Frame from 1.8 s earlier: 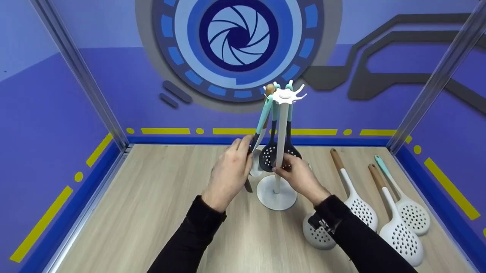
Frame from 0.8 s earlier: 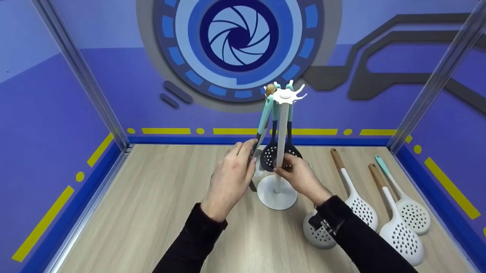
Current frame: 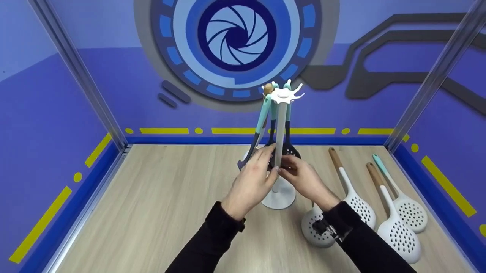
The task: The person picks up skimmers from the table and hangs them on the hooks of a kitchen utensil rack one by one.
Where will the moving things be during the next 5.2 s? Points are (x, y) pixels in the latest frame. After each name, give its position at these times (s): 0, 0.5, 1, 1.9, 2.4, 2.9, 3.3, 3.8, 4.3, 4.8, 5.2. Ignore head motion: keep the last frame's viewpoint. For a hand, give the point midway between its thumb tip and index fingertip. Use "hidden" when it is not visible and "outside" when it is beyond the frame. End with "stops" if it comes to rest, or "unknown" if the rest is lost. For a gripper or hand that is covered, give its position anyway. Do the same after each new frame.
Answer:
gray skimmer with teal handle: (315, 211) (315, 211) (315, 211) (315, 211) (316, 203) (317, 204) (316, 203) (318, 200) (321, 195) (326, 190) (328, 185)
right hand: (280, 167) (285, 170) (292, 178) (308, 185) (315, 190) (315, 197) (316, 200) (319, 193) (322, 185) (326, 180) (327, 177)

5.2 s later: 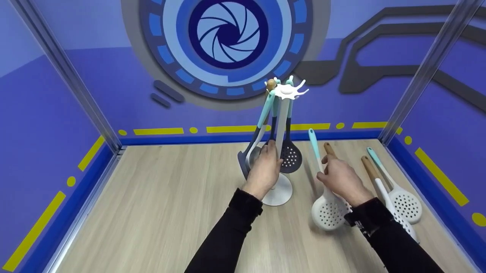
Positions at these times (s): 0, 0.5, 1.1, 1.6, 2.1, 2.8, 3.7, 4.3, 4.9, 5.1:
gray skimmer with teal handle: (323, 180) (325, 176) (327, 167) (328, 159) (329, 152) (330, 144) (331, 132) (330, 126) stops
right hand: (323, 172) (326, 160) (325, 160) (326, 154) (328, 147) (328, 139) (330, 129) (328, 124) (326, 126) (326, 127)

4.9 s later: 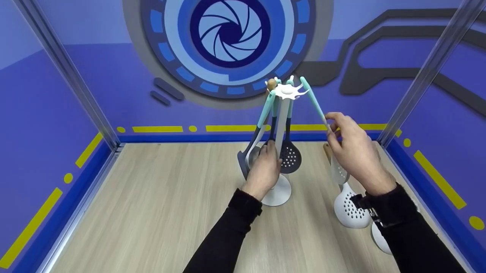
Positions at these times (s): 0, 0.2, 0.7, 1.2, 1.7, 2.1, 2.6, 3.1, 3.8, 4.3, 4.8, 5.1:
gray skimmer with teal handle: (329, 128) (328, 130) (326, 132) (321, 134) (316, 134) (313, 134) (307, 132) (303, 132) stops
right hand: (327, 127) (326, 128) (326, 131) (322, 132) (319, 135) (315, 135) (310, 136) (307, 134) (305, 135) (311, 141) (317, 146) (318, 148)

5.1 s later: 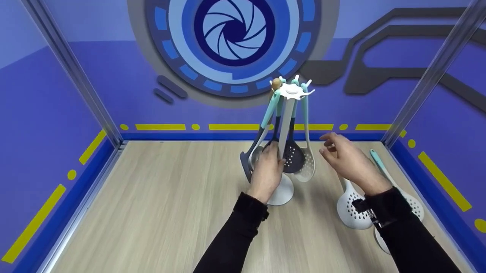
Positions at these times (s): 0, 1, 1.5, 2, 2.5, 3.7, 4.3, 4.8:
white utensil rack: (284, 136) (283, 136) (278, 135) (267, 131) (263, 129) (267, 128) stops
left hand: (284, 155) (285, 157) (282, 154) (273, 149) (268, 147) stops
right hand: (322, 148) (331, 155) (336, 159) (342, 170) (345, 179) (347, 185) (348, 178) (344, 173)

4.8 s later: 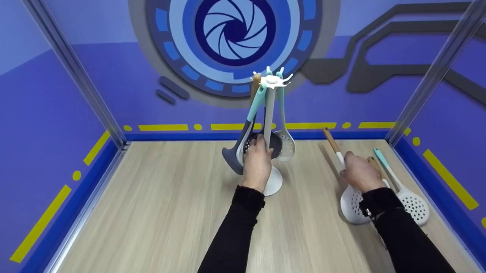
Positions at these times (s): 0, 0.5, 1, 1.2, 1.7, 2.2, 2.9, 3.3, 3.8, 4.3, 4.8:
white skimmer with wooden handle: (349, 176) (343, 167) (339, 159) (339, 156) (339, 151) (338, 146) (334, 139) (333, 136) (331, 132) (328, 128) (326, 126)
right hand: (347, 172) (341, 164) (336, 155) (336, 153) (336, 149) (336, 144) (334, 138) (334, 135) (332, 133) (330, 131) (328, 131)

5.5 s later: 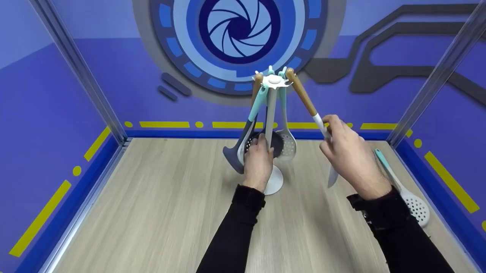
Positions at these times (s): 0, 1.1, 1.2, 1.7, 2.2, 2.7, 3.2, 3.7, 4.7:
white skimmer with wooden handle: (324, 130) (319, 131) (318, 131) (314, 130) (309, 129) (303, 129) stops
right hand: (327, 134) (323, 135) (322, 135) (319, 135) (314, 136) (308, 136) (307, 136) (308, 136) (327, 145)

